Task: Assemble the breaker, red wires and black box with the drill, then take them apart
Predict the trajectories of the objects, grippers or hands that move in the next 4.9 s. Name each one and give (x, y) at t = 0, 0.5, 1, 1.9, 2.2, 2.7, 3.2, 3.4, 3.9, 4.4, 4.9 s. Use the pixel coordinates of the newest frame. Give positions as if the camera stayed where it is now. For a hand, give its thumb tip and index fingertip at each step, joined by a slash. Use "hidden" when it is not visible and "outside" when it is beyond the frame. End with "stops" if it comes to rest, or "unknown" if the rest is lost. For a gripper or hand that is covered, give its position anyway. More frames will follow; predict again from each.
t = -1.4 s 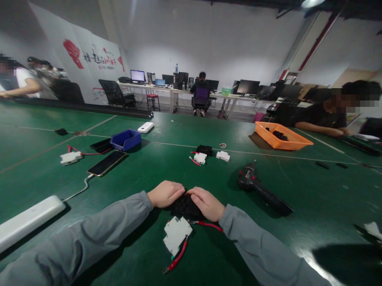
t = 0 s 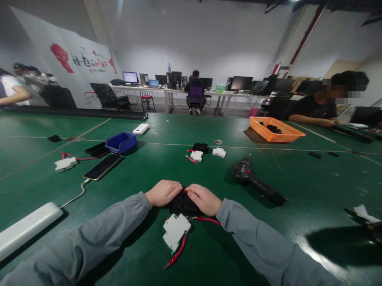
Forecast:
white circuit breaker with orange switch: (175, 230) (175, 230) (175, 230) (175, 230) (176, 231) (179, 216) (180, 194) (179, 194) (180, 193) (179, 192) (183, 195)
black box: (183, 204) (185, 202) (185, 200) (177, 195) (187, 196) (203, 188) (205, 186) stops
short red wire: (207, 219) (207, 219) (207, 219) (202, 208) (202, 209) (206, 198) (200, 196) (198, 195) (200, 196) (204, 193) (205, 193)
left hand: (182, 189)/(178, 196) (182, 189)/(177, 196) (168, 200)/(171, 199) (170, 206)/(176, 194) (172, 221)/(183, 197) (174, 231)/(184, 204) (171, 202)/(176, 188) (172, 203)/(176, 187) (176, 205)/(175, 188) (176, 204)/(174, 190) (176, 206)/(177, 193)
right hand: (187, 193)/(183, 196) (188, 192)/(184, 196) (202, 221)/(196, 198) (202, 211)/(198, 188) (203, 209)/(194, 193) (211, 198)/(206, 182) (201, 217)/(192, 205) (203, 211)/(200, 208) (204, 207)/(200, 199) (208, 199)/(210, 199) (210, 197)/(212, 199)

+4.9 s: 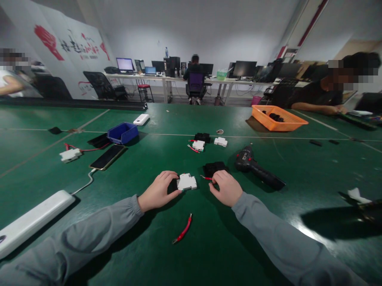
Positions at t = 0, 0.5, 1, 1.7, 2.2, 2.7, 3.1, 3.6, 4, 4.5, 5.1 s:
left hand: (181, 191)/(181, 180) (180, 192)/(182, 181) (179, 197)/(181, 186) (179, 195)/(182, 190) stops

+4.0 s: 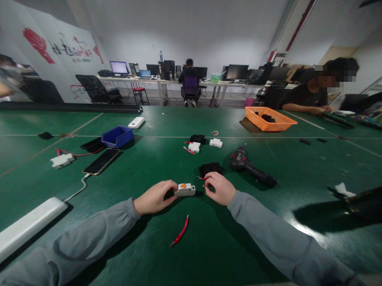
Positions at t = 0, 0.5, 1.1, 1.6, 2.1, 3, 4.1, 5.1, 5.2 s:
white circuit breaker with orange switch: (184, 190) (184, 190) (185, 189) (184, 189) (185, 190) (186, 191) (193, 188) stops
left hand: (176, 197)/(178, 191) (176, 197)/(178, 191) (175, 197)/(178, 191) (176, 197)/(178, 191) (176, 197)/(177, 191) (175, 196)/(179, 191) (173, 197)/(186, 189) (175, 225)/(182, 219) (176, 225)/(181, 219)

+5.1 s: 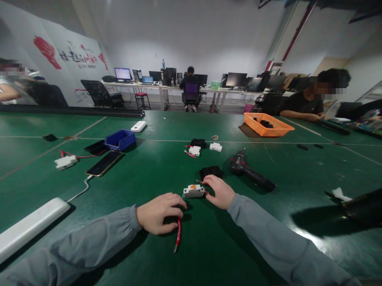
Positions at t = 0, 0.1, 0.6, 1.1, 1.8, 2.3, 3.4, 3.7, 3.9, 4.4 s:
short red wire: (179, 234) (179, 234) (169, 217) (170, 196) (165, 197) hidden (176, 184) stops
left hand: (175, 227)/(183, 221) (176, 227)/(181, 221) (177, 211)/(177, 211) (172, 189)/(173, 191) (171, 184)/(171, 187) (173, 181)/(172, 185) (175, 186)/(179, 184) (175, 184)/(177, 188) (175, 183)/(175, 190) (175, 183)/(175, 192)

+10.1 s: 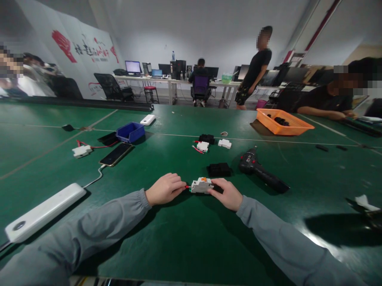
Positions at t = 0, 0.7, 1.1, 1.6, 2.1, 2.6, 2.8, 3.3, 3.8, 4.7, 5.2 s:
white circuit breaker with orange switch: (202, 186) (199, 188) (199, 189) (199, 189) (199, 189) (200, 189) (199, 191) (182, 169) (180, 164) (185, 169) (186, 170)
short red wire: (186, 187) (185, 189) (185, 189) (186, 189) (186, 189) (186, 189) (184, 190) (168, 173) hidden hidden hidden
black cordless drill: (258, 168) (258, 168) (258, 168) (258, 168) (258, 168) (252, 165) (253, 166) (254, 165) (248, 173) (227, 201) (227, 200)
left hand: (184, 188)/(185, 188) (184, 190)/(185, 190) (184, 191)/(187, 189) (184, 191)/(188, 188) (186, 193)/(188, 188) (188, 193)/(190, 189) (189, 194)/(191, 191) (173, 174)/(175, 171) (171, 170)/(172, 167) (174, 173)/(176, 170) (175, 173)/(177, 171)
right hand: (209, 190)/(207, 182) (207, 194)/(205, 188) (206, 195)/(205, 189) (206, 195)/(206, 190) (206, 196)/(205, 190) (248, 167)/(246, 161) (254, 172)/(257, 161) (250, 171)/(256, 167) unknown

